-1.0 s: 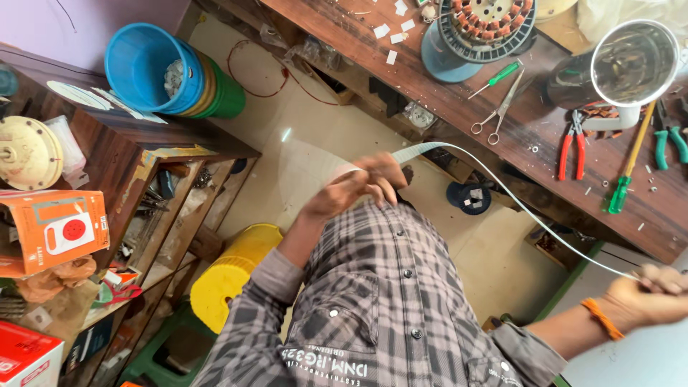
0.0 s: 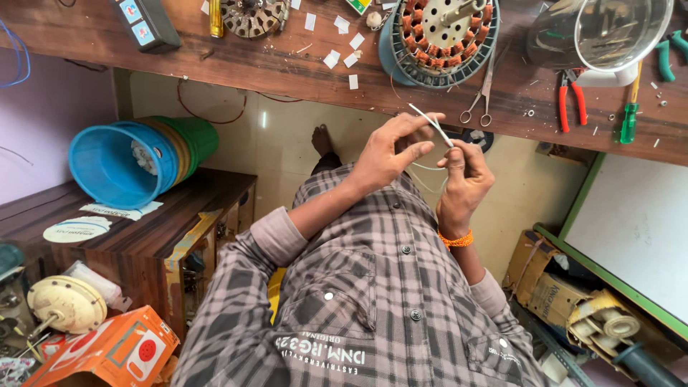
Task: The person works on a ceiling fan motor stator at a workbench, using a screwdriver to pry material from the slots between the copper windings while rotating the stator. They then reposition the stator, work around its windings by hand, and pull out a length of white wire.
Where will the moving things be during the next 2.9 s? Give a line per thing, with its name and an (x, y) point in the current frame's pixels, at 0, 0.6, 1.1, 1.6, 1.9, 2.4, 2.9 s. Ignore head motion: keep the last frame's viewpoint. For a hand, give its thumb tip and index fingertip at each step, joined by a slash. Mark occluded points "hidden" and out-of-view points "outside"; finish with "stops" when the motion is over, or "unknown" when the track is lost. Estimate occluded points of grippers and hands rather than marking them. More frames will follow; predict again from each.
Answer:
white wire: (443, 138) (428, 131) (435, 134) (422, 132) (423, 139) (493, 165) (590, 97)
left hand: (427, 150)/(436, 120) (425, 128)/(416, 71) (434, 135)/(435, 93) (421, 117)/(427, 96) (416, 134)/(428, 116) (463, 170)/(469, 158) (545, 125)/(533, 123)
right hand: (453, 149)/(448, 144) (423, 160)/(424, 152) (436, 141)/(429, 129) (422, 139)/(415, 135) (427, 146)/(427, 141) (576, 176)/(563, 169) (481, 88)/(499, 94)

